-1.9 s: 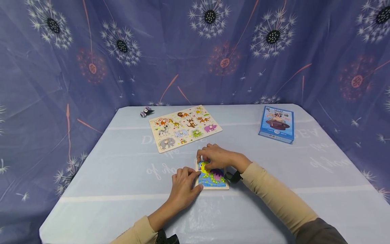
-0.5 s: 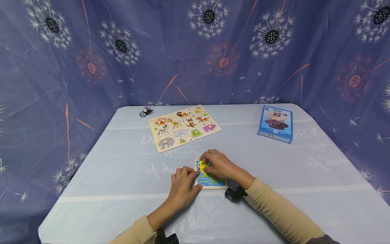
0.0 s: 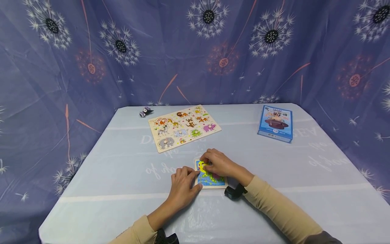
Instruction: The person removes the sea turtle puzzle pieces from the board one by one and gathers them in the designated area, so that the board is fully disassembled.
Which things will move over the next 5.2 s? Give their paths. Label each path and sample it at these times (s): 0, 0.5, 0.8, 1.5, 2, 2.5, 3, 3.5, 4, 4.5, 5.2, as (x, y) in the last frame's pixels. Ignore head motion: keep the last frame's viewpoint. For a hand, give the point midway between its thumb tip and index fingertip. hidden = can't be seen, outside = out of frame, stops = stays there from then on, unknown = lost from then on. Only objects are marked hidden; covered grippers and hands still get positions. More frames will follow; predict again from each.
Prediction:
blue and yellow turtle face corner piece: (201, 165) (201, 165) (201, 165) (202, 164) (230, 156) (240, 154) stops
left hand: (201, 180) (201, 180) (201, 180) (201, 180) (201, 180) (201, 180) (201, 180) (210, 180) stops
right hand: (202, 166) (202, 166) (201, 166) (203, 165) (232, 156) (243, 155) (243, 155) (243, 155) (236, 156) (212, 164) (208, 168)

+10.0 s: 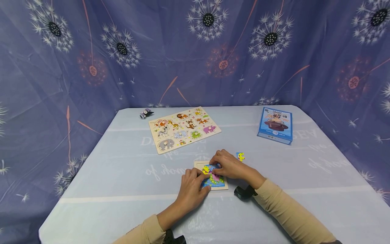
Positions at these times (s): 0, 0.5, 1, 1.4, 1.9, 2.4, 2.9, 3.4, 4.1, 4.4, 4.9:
blue and yellow turtle head edge piece: (209, 169) (215, 163) (236, 155) (248, 155) (252, 156) (251, 156) (251, 156) (252, 156) hidden hidden hidden
left hand: (210, 183) (210, 183) (210, 183) (210, 183) (210, 183) (210, 183) (211, 183) (217, 182) stops
right hand: (211, 170) (218, 165) (240, 157) (253, 156) (257, 157) (256, 157) (256, 157) (256, 157) (227, 166) (217, 168) (216, 169)

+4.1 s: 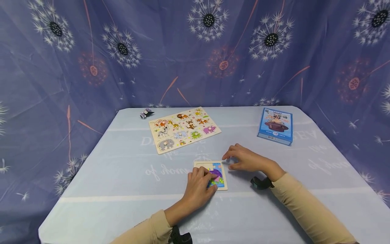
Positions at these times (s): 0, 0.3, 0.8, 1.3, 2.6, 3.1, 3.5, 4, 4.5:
blue and purple turtle shell corner piece: (217, 167) (217, 167) (217, 167) (217, 167) (218, 165) (218, 165) (218, 166) (223, 164) (250, 153)
right hand: (227, 166) (217, 168) (216, 169) (216, 170) (217, 167) (218, 168) (218, 169) (224, 165) (253, 155)

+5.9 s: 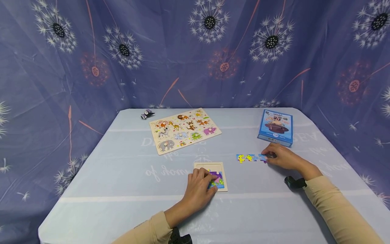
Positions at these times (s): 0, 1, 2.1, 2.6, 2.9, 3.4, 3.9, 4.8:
left hand: (218, 185) (198, 175) stops
right hand: (267, 158) (226, 168) (204, 179) stops

